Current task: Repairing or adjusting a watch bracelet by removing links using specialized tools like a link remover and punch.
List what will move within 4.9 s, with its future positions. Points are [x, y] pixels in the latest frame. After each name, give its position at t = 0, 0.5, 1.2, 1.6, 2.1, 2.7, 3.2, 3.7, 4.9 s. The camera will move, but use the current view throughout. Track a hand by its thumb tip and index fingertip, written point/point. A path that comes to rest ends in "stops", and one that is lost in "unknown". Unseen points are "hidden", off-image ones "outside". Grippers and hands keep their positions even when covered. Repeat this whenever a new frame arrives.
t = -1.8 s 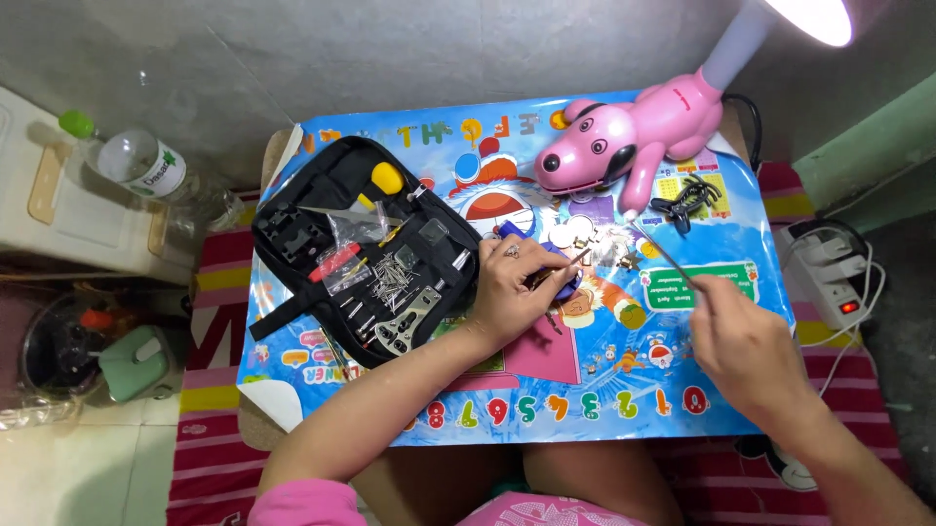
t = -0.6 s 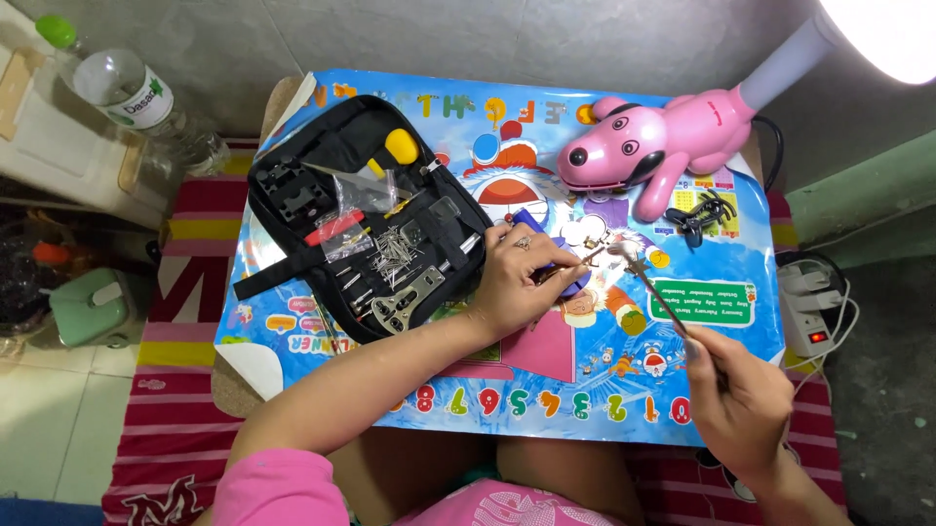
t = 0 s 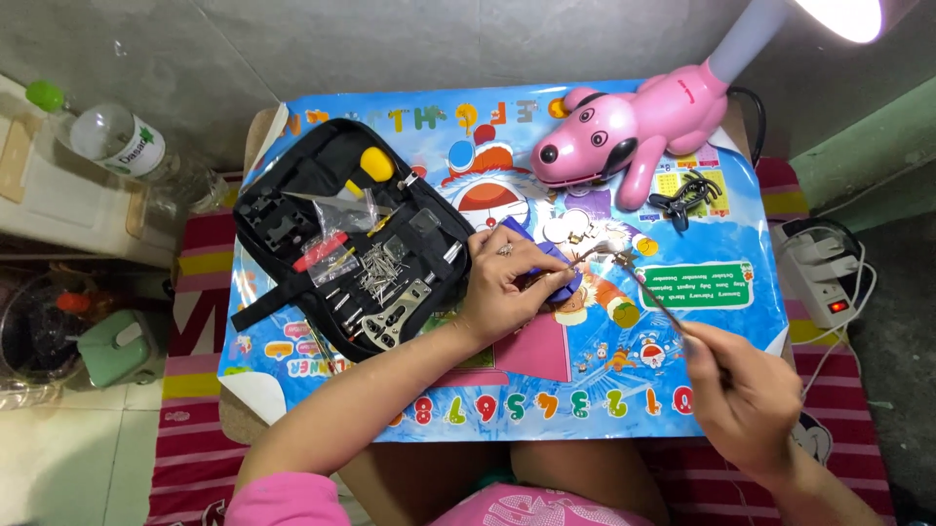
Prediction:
small metal watch hammer: [661, 304] [636, 279] [676, 292] [656, 298] [633, 306] [587, 255] [591, 275] [676, 302] [664, 325]
right hand: [692, 345]/[691, 327] [670, 311]/[654, 295] [699, 338]/[705, 322] [697, 341]/[694, 319] [674, 343]/[669, 321] [597, 266]/[583, 264] [596, 267]/[584, 258] [681, 329]/[684, 303] [692, 363]/[690, 342]

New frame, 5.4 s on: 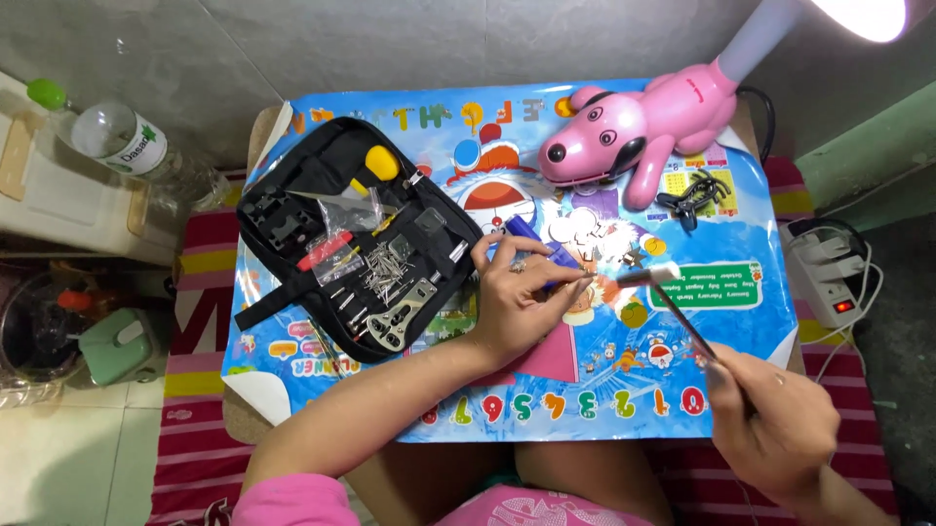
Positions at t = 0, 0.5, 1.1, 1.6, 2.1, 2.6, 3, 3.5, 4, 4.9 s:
small metal watch hammer: [686, 323] [646, 316] [665, 325] [652, 320] [638, 310] [685, 311] [714, 308] [700, 306] [685, 253] [633, 236]
gold bracelet watch: [547, 292] [544, 295] [546, 294] [543, 292] [538, 295] [548, 292] [547, 290] [549, 292] [544, 297] [527, 293]
left hand: [583, 281]/[582, 278] [586, 285]/[583, 280] [583, 285]/[580, 283] [579, 282]/[578, 278] [589, 279]/[582, 280] [594, 279]/[589, 278] [589, 275]/[585, 276] [589, 275]/[588, 274] [583, 269]/[576, 267] [566, 258]/[557, 255]
right hand: [710, 365]/[711, 346] [683, 351]/[680, 335] [698, 365]/[701, 348] [691, 359]/[692, 345] [676, 340]/[674, 331] [702, 337]/[687, 322] [718, 341]/[699, 319] [702, 335]/[690, 312] [691, 283]/[690, 269] [610, 243]/[602, 246]

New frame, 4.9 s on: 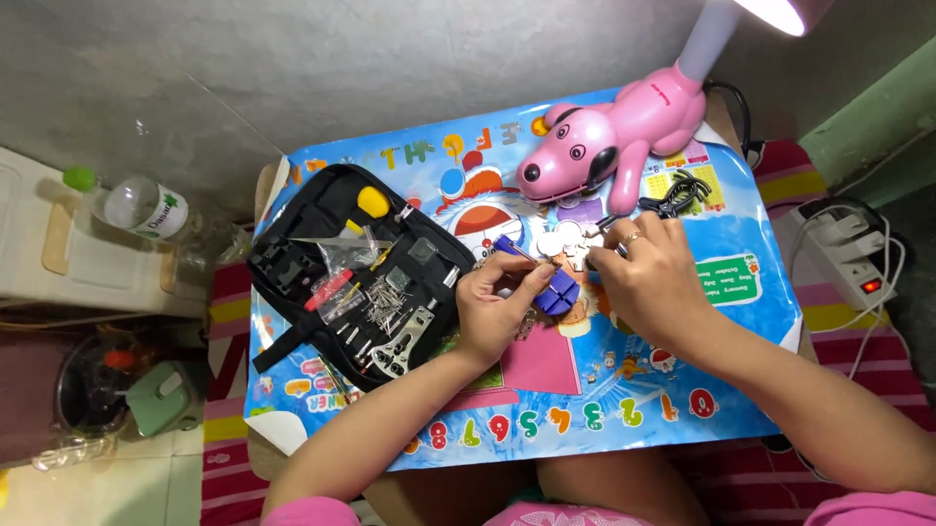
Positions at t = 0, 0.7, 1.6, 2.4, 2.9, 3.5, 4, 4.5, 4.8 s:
small metal watch hammer: [614, 243] [624, 281] stops
gold bracelet watch: [516, 307] [544, 300] [525, 308] [530, 310] hidden hidden hidden hidden hidden
thin metal pin punch: hidden hidden [674, 267] [672, 267] [671, 266] hidden hidden hidden [642, 287]
left hand: [550, 270]/[543, 268] [567, 285]/[559, 285] [561, 292]/[558, 288] [558, 296]/[553, 296] [561, 300]/[559, 300] [584, 318]/[585, 314] stops
right hand: [596, 251]/[588, 255] [568, 282]/[551, 273] [682, 265]/[673, 255] [677, 273]/[659, 263] [681, 267]/[665, 258] [671, 262]/[655, 264] [669, 265]/[657, 270] [672, 271]/[659, 267] [674, 298]/[654, 286]

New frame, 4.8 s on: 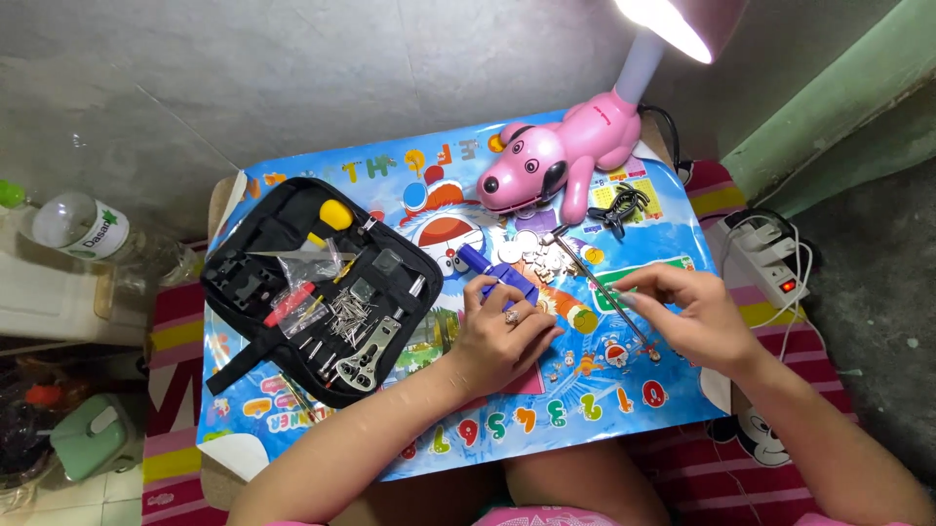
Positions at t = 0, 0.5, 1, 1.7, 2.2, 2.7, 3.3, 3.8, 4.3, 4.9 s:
gold bracelet watch: hidden hidden hidden hidden [487, 315] [503, 279] [496, 290] [526, 324] [559, 359] [559, 359]
thin metal pin punch: [604, 289] [589, 308] hidden hidden [568, 269] [530, 263] [568, 216] [547, 239] [547, 241] [535, 259]
left hand: [558, 322]/[551, 320] [555, 327]/[554, 319] [554, 330]/[550, 324] [549, 325]/[545, 323] [518, 296]/[513, 285] [507, 283]/[502, 243] [504, 282]/[500, 251] [563, 355]/[576, 347] [545, 296]/[545, 298] [534, 303]/[532, 287]
right hand: [633, 298]/[615, 288] [621, 314]/[601, 304] [601, 326]/[578, 311] [606, 330]/[593, 324] [583, 271]/[580, 261] [543, 260]/[536, 265] [583, 221]/[575, 212] [557, 229]/[560, 234] [565, 229]/[569, 239] [548, 251]/[551, 259]

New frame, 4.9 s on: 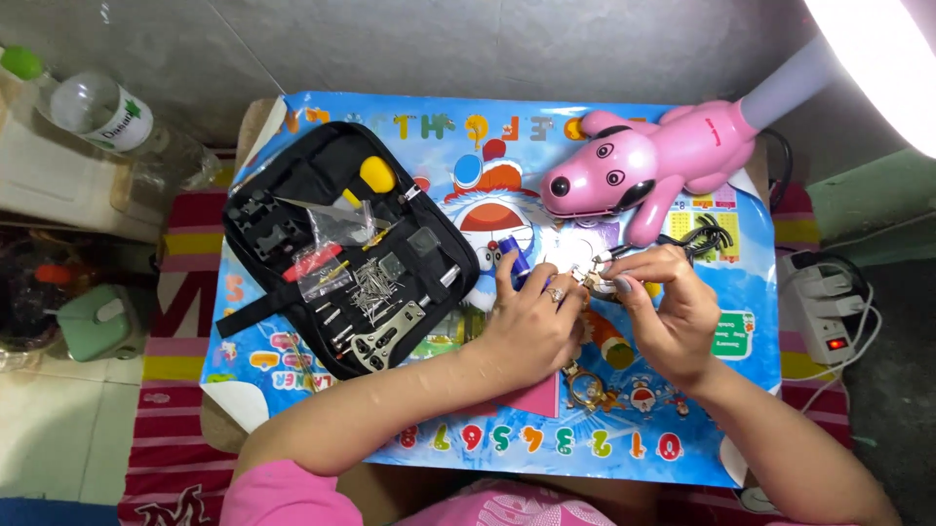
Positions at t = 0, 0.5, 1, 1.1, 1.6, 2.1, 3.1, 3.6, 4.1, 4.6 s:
thin metal pin punch: [597, 278] [593, 292] [571, 310] [570, 308] [568, 326] [571, 330] hidden hidden [562, 310] [563, 313]
short gold bracelet link piece: [582, 279] [582, 295] [562, 311] [562, 311] [556, 310] [550, 307] [543, 314] stops
left hand: [576, 313]/[579, 296] [567, 304]/[577, 300] [555, 304]/[559, 304] [554, 302]/[558, 303] [560, 306]/[558, 298] [558, 304]/[552, 299] [549, 327]/[551, 304] [549, 316]/[542, 313] [554, 311]/[540, 319] [546, 318]/[543, 314]
right hand: [615, 273]/[615, 281] [611, 286]/[609, 294] [584, 307]/[582, 311] [585, 307]/[584, 309] [585, 323]/[586, 323] [597, 315]/[585, 316] [563, 308]/[546, 310] [566, 306]/[544, 302] [577, 316]/[567, 301] [584, 314]/[577, 309]

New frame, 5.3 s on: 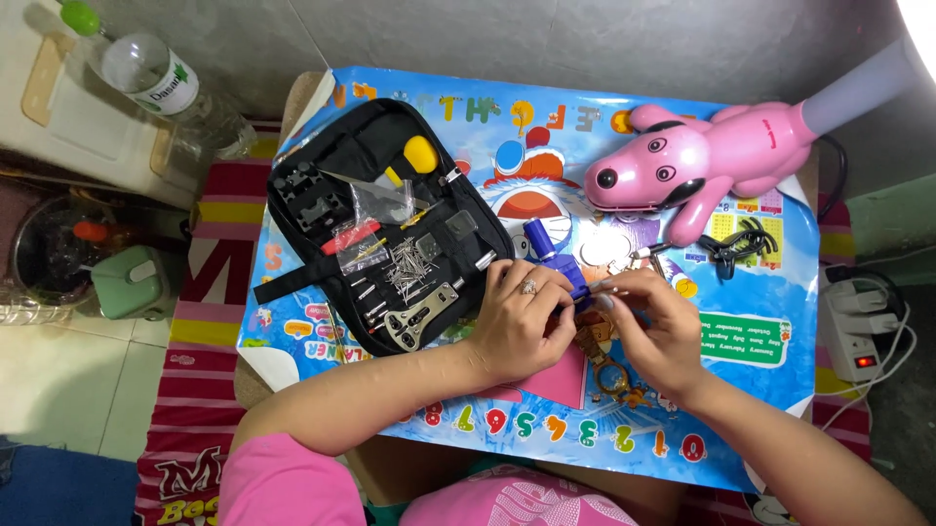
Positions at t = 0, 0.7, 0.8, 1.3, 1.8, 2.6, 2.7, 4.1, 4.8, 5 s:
small metal watch hammer: [654, 264] [654, 264] [654, 264] [654, 264] [675, 333] [630, 369] [626, 364] [689, 347] stops
thin metal pin punch: [585, 298] [578, 302] [579, 301] [578, 302] [573, 302] [566, 302] [563, 302] hidden hidden hidden
short gold bracelet link piece: [572, 301] [568, 307] [569, 307] [566, 303] [558, 302] [546, 306] [544, 307] hidden hidden hidden
left hand: [569, 300]/[565, 307] [568, 306]/[564, 310] [568, 305]/[565, 307] [573, 302]/[582, 283] [575, 307]/[573, 282] [570, 306]/[561, 284] stops
right hand: [605, 295]/[598, 286] [595, 303]/[591, 295] [595, 303]/[589, 294] [590, 302]/[583, 288] [688, 396]/[691, 351] [655, 424]/[662, 408] [648, 415]/[657, 400] [582, 282]/[562, 290] [570, 293]/[567, 297] [583, 284]/[568, 287]

